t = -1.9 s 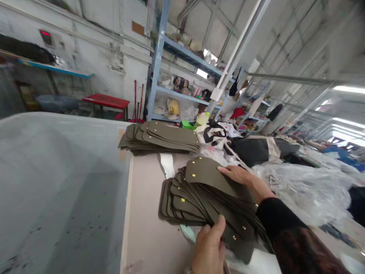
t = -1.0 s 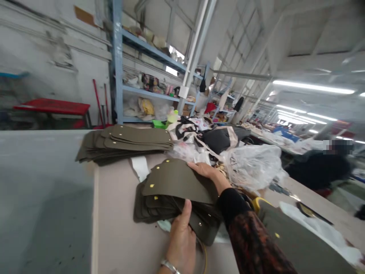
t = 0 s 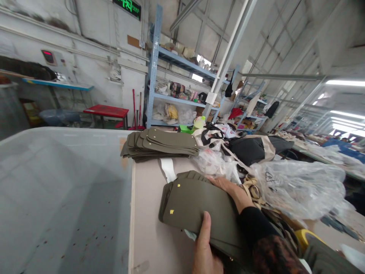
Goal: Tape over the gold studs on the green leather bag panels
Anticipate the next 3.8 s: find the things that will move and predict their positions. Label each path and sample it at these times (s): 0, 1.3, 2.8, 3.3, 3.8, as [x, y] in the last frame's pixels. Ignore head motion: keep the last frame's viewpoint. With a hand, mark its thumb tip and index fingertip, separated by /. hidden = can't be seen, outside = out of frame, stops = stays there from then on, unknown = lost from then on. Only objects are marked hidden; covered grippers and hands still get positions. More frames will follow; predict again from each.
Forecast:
stack of green leather panels: [204, 212] [279, 263] outside outside outside
left hand: [205, 212]/[216, 212] outside/[276, 264] unknown
right hand: [206, 178]/[210, 188] [296, 191]/[302, 216] unknown

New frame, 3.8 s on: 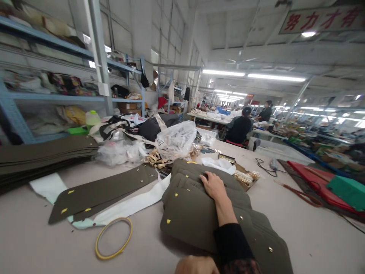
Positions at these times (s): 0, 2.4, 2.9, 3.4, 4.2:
small bunch of green leather panels: [106, 193] [121, 187] [124, 186] [126, 186] [194, 235]
left hand: [226, 271]/[218, 258] [133, 193]/[130, 173] unknown

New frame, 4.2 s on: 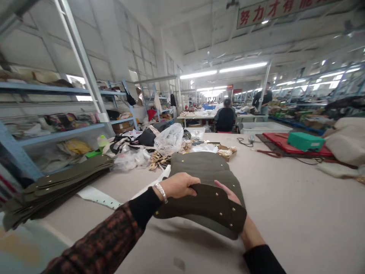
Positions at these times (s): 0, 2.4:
small bunch of green leather panels: [200, 205] [165, 220]
left hand: [195, 195]/[195, 191] [122, 211]/[128, 200]
right hand: [227, 188]/[219, 182] [159, 219]/[154, 214]

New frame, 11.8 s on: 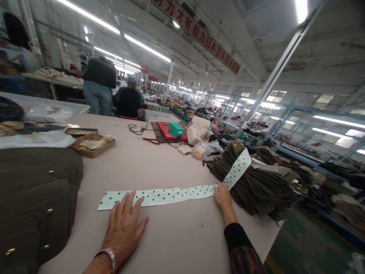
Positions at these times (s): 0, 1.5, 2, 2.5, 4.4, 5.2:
mint polka-dot fabric strip: [182, 194] [169, 209] stops

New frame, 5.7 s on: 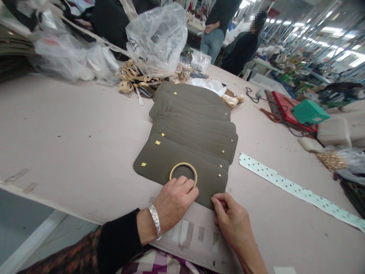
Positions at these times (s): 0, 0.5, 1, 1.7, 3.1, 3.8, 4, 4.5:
small bunch of green leather panels: [180, 172] [180, 172] [179, 184] [177, 187] [177, 187] [172, 202] [173, 206] [173, 206]
yellow tape roll: [183, 176] [183, 177] [191, 191] [192, 199] [191, 181] [192, 191] [194, 200] [190, 202]
left hand: [195, 196]/[194, 195] [192, 196]/[194, 195] [199, 205]/[210, 186] [205, 215]/[206, 220] [202, 201]/[201, 204] [201, 205]/[211, 201] [203, 212]/[214, 191] [202, 219]/[202, 226]
right hand: [213, 199]/[213, 200] [215, 202]/[210, 203] [216, 209]/[212, 208] [216, 221]/[211, 222] [224, 192]/[216, 189] [218, 206]/[214, 209] [220, 216]/[213, 207] [216, 227]/[209, 229]

